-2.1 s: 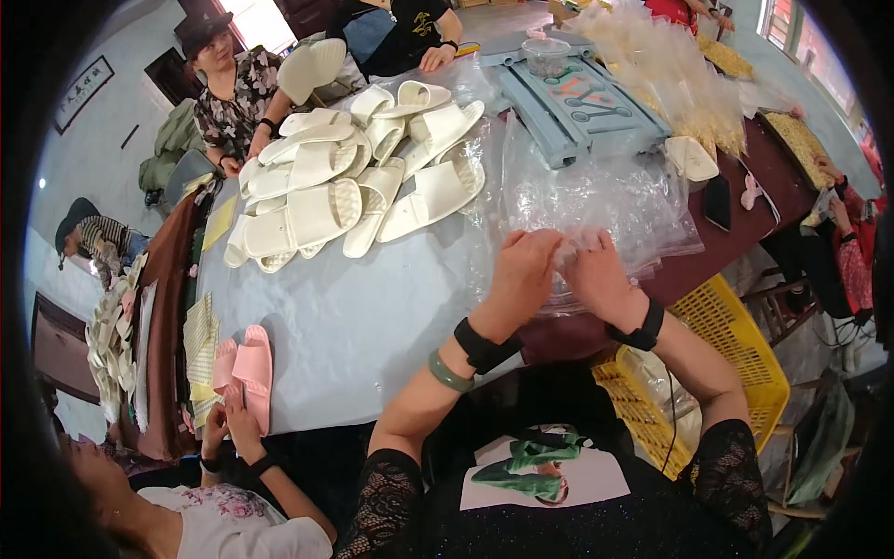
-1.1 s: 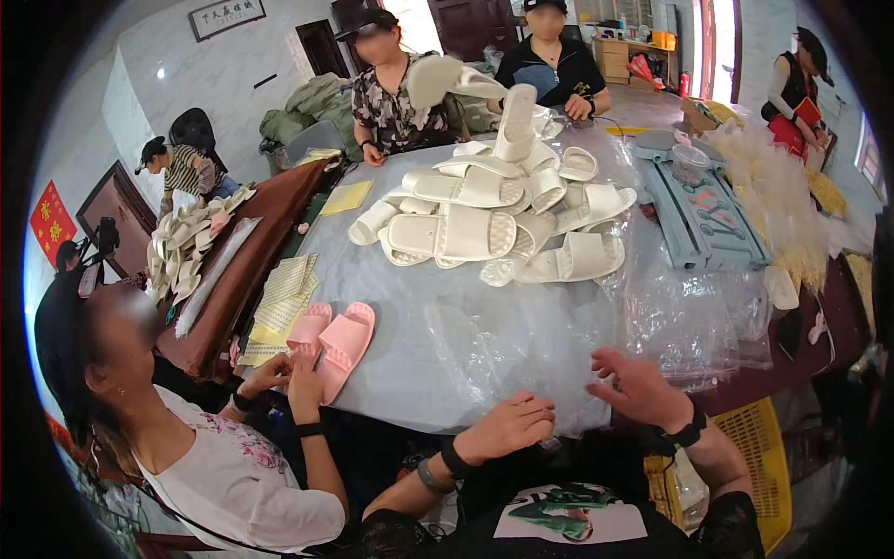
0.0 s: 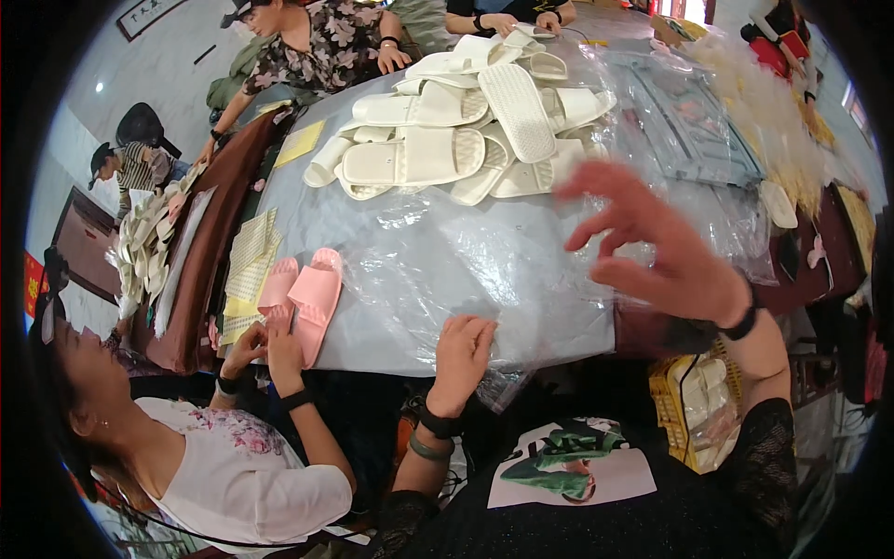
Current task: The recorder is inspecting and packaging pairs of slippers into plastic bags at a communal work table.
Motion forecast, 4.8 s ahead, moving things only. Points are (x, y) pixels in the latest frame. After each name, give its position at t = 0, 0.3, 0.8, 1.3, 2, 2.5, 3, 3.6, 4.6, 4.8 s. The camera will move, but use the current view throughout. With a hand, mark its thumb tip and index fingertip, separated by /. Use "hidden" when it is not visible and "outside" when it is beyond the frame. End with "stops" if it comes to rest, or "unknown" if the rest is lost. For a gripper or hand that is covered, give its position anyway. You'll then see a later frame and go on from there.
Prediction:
clear plastic bag: (447, 286) (449, 268) (420, 275) stops
white slipper: (419, 106) (419, 106) (419, 106) (411, 114) (454, 120) (568, 231) (562, 251) (691, 101) (556, 156) (556, 156)
white slipper: (412, 157) (412, 157) (412, 157) (412, 157) (424, 181) (635, 277) (635, 277) (635, 277) (631, 270) (636, 261)
left hand: (491, 329)/(491, 326) (498, 321)/(497, 317) (476, 313)/(472, 312) (478, 330)/(472, 328) (475, 326)/(471, 325) (469, 318)/(468, 316) (466, 318)/(463, 317) (472, 329)/(464, 316) (511, 283)/(495, 255) (552, 246)/(539, 230)
right hand: (587, 283)/(578, 166) (203, 96)/outside (437, 61)/(420, 79) (451, 145)/(454, 112) (482, 153)/(478, 149) (652, 176)/(648, 165) (574, 254)/(580, 197) (603, 113)/(569, 74) (624, 297)/(629, 278) (610, 303)/(627, 261)

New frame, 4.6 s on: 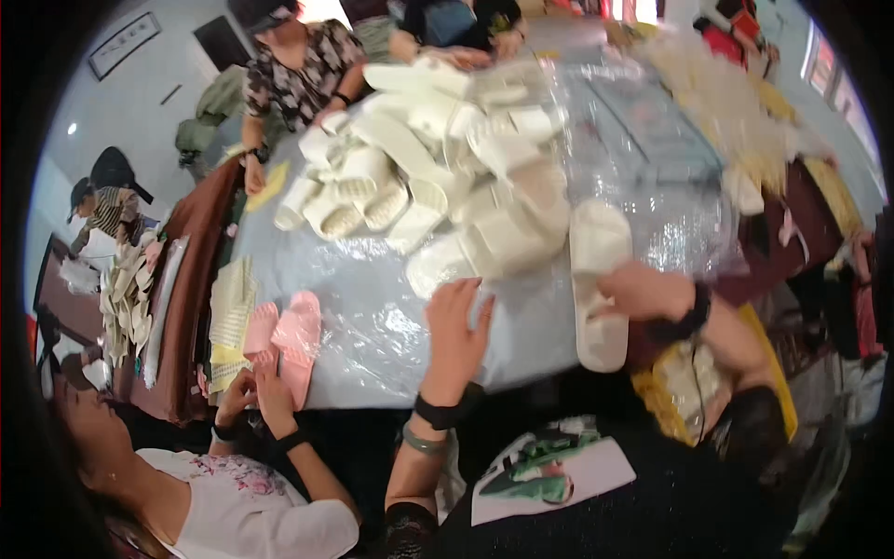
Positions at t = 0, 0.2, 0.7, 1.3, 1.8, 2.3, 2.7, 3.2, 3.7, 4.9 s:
clear plastic bag: (384, 307) (384, 307) (384, 307) (384, 307) (384, 307) (384, 307) (384, 307) (384, 307) (427, 295) (487, 239)
white slipper: (601, 279) (605, 270) (594, 259) (589, 274) (591, 266) (582, 258) (578, 251) (588, 262) (661, 257) (644, 312)
white slipper: (486, 245) (489, 248) (506, 283) (503, 294) (520, 277) (539, 332) (540, 325) (549, 326) (624, 327) (646, 391)
left hand: (487, 305)/(469, 281) (524, 263)/(510, 249) (529, 282)/(524, 260) (549, 291)/(549, 275) (528, 330)/(490, 299) (474, 335)/(449, 313) (500, 335)/(466, 307) (528, 344)/(487, 301) (481, 322)/(469, 306) (528, 283)/(556, 247)
right hand: (597, 306)/(601, 286) (585, 313)/(597, 270) (567, 273)/(573, 243) (545, 291)/(569, 264) (553, 267)/(572, 239) (564, 298)/(558, 272) (559, 321)/(561, 273) (571, 299)/(565, 273) (662, 309)/(662, 284) (659, 359)/(647, 334)

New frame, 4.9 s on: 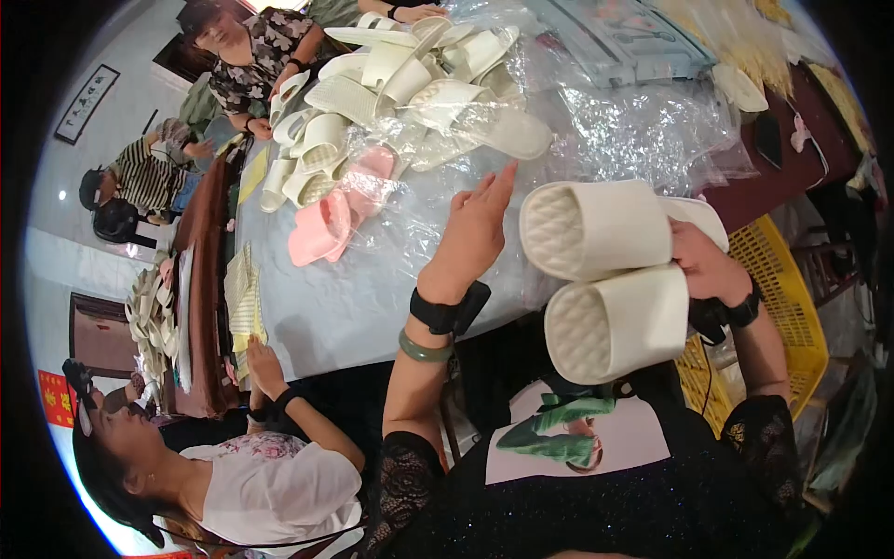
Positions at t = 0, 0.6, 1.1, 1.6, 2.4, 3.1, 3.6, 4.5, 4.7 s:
clear plastic bag: (440, 175) (419, 181) (510, 163) (556, 169) (563, 167) (572, 210) (562, 221) (562, 222) (643, 203)
white slipper: (622, 228) (597, 178) (574, 154) (591, 137) (595, 137) (595, 167) (598, 211) (596, 214) (682, 198)
white slipper: (622, 324) (576, 262) (512, 209) (515, 174) (524, 164) (524, 184) (522, 222) (493, 243) (551, 200)
left hand: (490, 212)/(512, 168) (536, 227)/(545, 182) (606, 280)/(639, 245) (634, 327)/(663, 318) (515, 274)/(497, 237) (490, 319)/(475, 263) (498, 276)/(481, 269) (504, 321)/(506, 296) (576, 330)/(581, 317)
right hand: (647, 282)/(628, 253) (586, 226)/(564, 194) (554, 218)/(549, 194) (557, 148)/(562, 136) (551, 155)/(560, 142) (678, 303)/(670, 259) (643, 283)/(647, 274) (653, 315)/(631, 290) (651, 353)/(655, 324)

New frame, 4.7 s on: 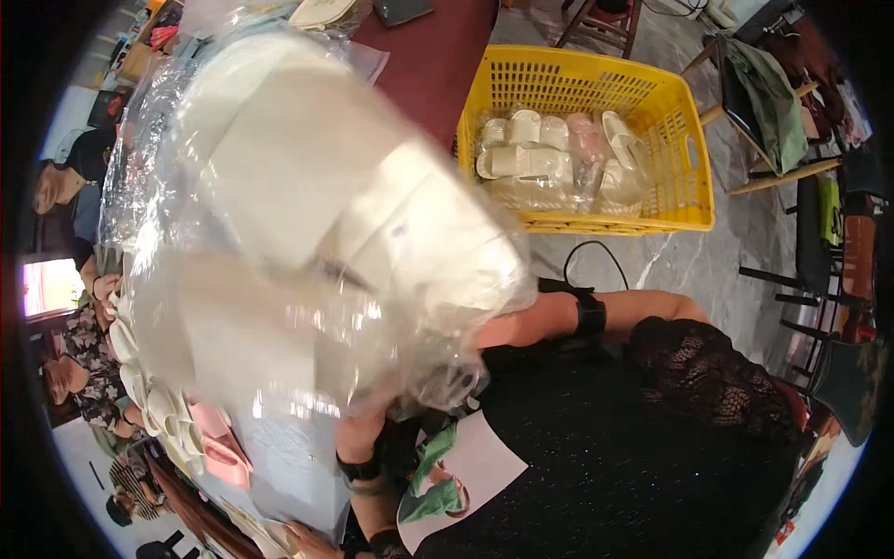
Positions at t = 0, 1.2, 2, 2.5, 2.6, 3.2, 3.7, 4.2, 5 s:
clear plastic bag: (321, 238) (489, 153) hidden hidden hidden hidden hidden hidden hidden
white slipper: (349, 182) (508, 140) hidden hidden hidden hidden hidden hidden hidden
white slipper: (265, 335) (465, 167) hidden hidden hidden hidden hidden hidden hidden
pink slipper: (226, 460) (226, 460) (235, 461) (258, 469) (258, 433) (282, 403) stops
pink slipper: (211, 426) (211, 426) (211, 426) (211, 426) (211, 426) (222, 428) (199, 451) (168, 504) (168, 504)
clear plastic bag: hidden hidden hidden hidden hidden hidden (207, 261) (145, 240) (263, 216)
left hand: (391, 388)/(386, 370) (392, 373)/(384, 350) (249, 465)/(224, 480) (246, 467)/(232, 471) (254, 452)/(238, 446) (269, 419)/(235, 419) (242, 414)/(232, 406) (187, 347)/(149, 363) (271, 252)/(170, 231)
right hand: (456, 351)/(424, 335) (512, 181)/(506, 181) (367, 378)/(321, 381) (349, 370)/(331, 368) (354, 367)/(340, 368) (376, 377)/(369, 369) (292, 376)/(249, 368) (219, 303)/(173, 303) (312, 264)/(286, 267)

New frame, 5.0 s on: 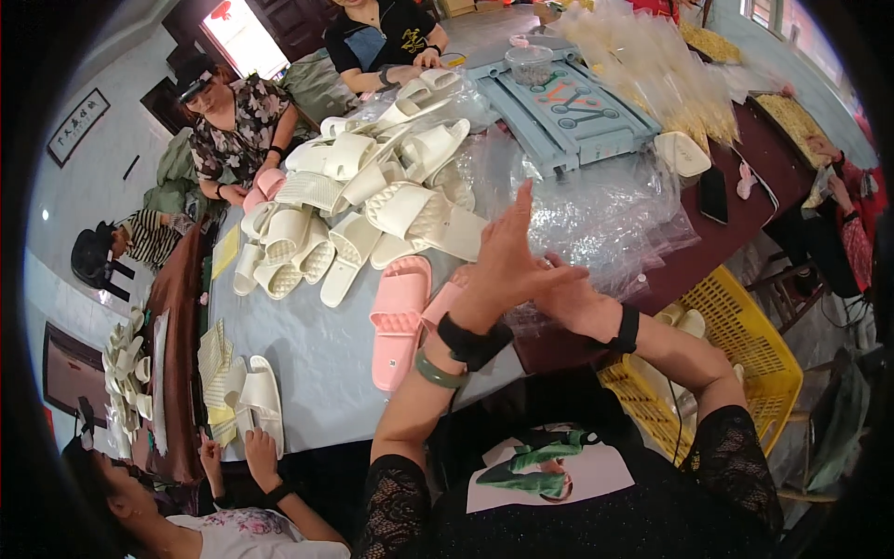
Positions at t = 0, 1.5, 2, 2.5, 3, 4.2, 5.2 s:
pink slipper: (446, 299) (470, 318) (478, 320) (451, 291) (451, 305) (430, 288) (431, 285)
pink slipper: (400, 320) (384, 339) (408, 350) (414, 353) (441, 369) (396, 353) (411, 357)
clear plastic bag: (573, 245) (298, 302) (281, 311) (279, 359) (313, 310) (395, 339) (453, 360)
left hand: (574, 273)/(528, 180) (356, 303)/(367, 284) (346, 350)/(346, 329) (288, 362)/(290, 350) (335, 325)/(333, 334) (492, 372)/(508, 335) (497, 474)/(508, 441)
right hand: (538, 293)/(522, 277) (430, 339)/(439, 304) (447, 363)/(453, 329) (430, 329)/(425, 309) (451, 337)/(444, 331) (430, 334)/(412, 320) (433, 352)/(426, 322)

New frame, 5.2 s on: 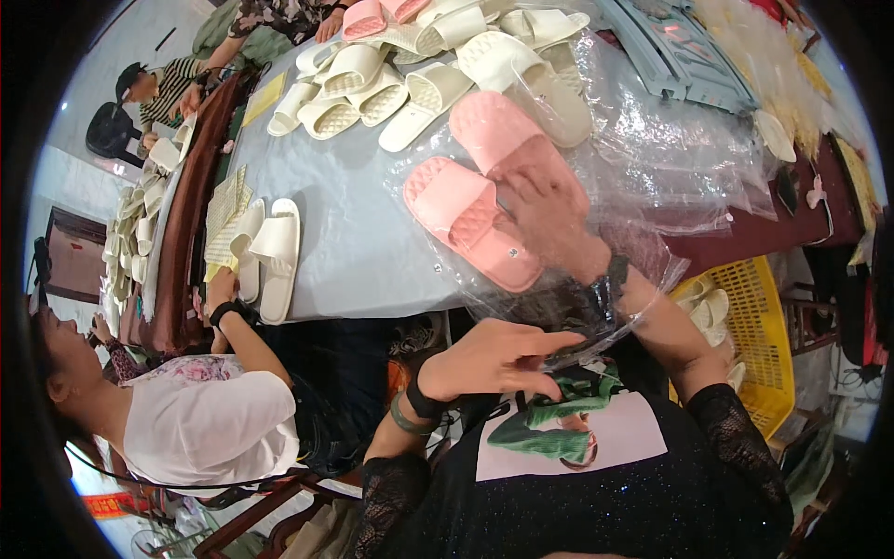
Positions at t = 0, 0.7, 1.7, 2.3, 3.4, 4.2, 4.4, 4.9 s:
pink slipper: (514, 151) (475, 203) (477, 208) (476, 226) (462, 240) (494, 175) (539, 142) (783, 279)
pink slipper: (471, 224) (429, 271) (433, 261) (424, 278) (415, 285) (424, 247) (439, 208) (713, 267)
clear plastic bag: (538, 231) (502, 278) (456, 236) (450, 253) (443, 264) (464, 196) (548, 148) (742, 266)
left hand: (555, 380)/(576, 343) (455, 331)/(461, 310) (478, 321)/(480, 305) (449, 310)/(454, 306) (440, 307)/(447, 279) (496, 285)/(500, 262) (544, 245)/(559, 226) (657, 314)/(671, 251)
right hand: (502, 222)/(502, 187) (647, 336)/(634, 311) (535, 291)/(501, 247) (539, 287)/(510, 265) (539, 305)/(504, 292) (596, 246)/(560, 214) (623, 250)/(620, 206) (748, 342)/(745, 321)

